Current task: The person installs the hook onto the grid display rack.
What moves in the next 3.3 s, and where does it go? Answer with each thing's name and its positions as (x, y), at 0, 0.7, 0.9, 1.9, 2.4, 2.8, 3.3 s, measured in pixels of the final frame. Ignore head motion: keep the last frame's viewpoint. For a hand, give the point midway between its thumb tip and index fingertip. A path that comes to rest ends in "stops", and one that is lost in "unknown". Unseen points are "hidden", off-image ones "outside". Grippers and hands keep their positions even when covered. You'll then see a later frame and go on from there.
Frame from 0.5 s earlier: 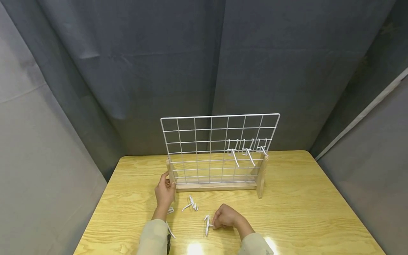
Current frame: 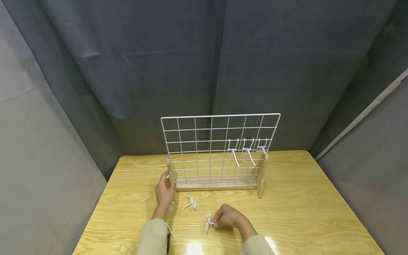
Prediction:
short white metal hook: (209, 224) (215, 208) (217, 201) (220, 171) (221, 160) (220, 154) (219, 147)
right hand: (221, 222) (226, 208) (225, 202) (225, 174) (228, 164) (226, 158) (225, 151)

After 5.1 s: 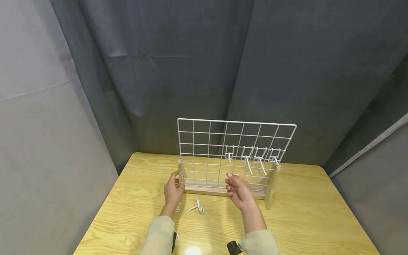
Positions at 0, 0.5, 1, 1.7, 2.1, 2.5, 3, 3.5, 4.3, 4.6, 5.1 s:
short white metal hook: (198, 206) (198, 206) (198, 206) (198, 206) (198, 206) (198, 207) (198, 207) (202, 212) stops
right hand: (233, 174) (227, 185) (219, 196) (206, 210) (209, 211) (207, 208) (206, 208) (212, 209) (218, 210) (215, 213) (212, 213)

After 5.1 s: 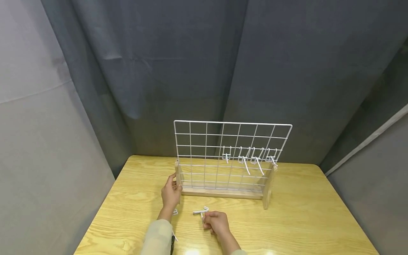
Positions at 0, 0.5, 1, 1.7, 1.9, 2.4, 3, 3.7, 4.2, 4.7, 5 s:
short white metal hook: (202, 213) (202, 213) (201, 213) (199, 213) (198, 214) (203, 212) (211, 205) (215, 194) (215, 183) (213, 170) (213, 164)
right hand: (210, 215) (207, 216) (207, 216) (209, 219) (210, 219) (211, 216) (217, 209) (220, 198) (221, 187) (219, 175) (219, 168)

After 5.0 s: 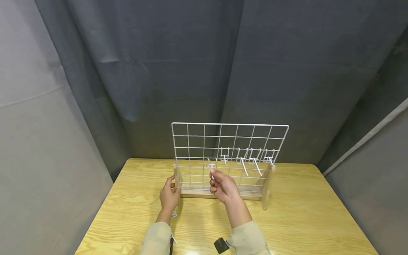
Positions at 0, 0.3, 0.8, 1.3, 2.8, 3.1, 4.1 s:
short white metal hook: (212, 166) (212, 159) (212, 154) stops
right hand: (218, 170) (218, 164) (218, 157) (217, 157) (218, 178) (216, 188) (198, 224)

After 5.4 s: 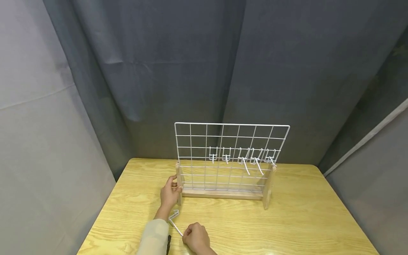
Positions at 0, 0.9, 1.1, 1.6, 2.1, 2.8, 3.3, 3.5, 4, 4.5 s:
long white metal hook: (173, 223) (182, 224) (182, 223) (181, 224) (181, 224) (193, 223) (200, 216) (202, 213) (204, 202) (204, 191)
right hand: (191, 235) (202, 221) (199, 221) (193, 223) (193, 226) (201, 226) (206, 220) (208, 217) (209, 206) (208, 195)

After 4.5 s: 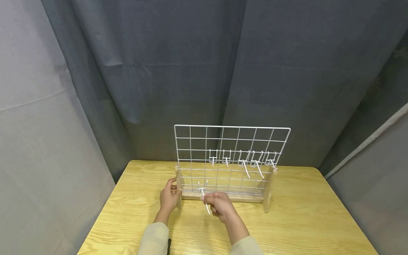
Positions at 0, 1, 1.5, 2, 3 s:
long white metal hook: (203, 193) (201, 174) (199, 164) stops
right hand: (208, 198) (206, 178) (205, 169) (206, 164) (203, 164)

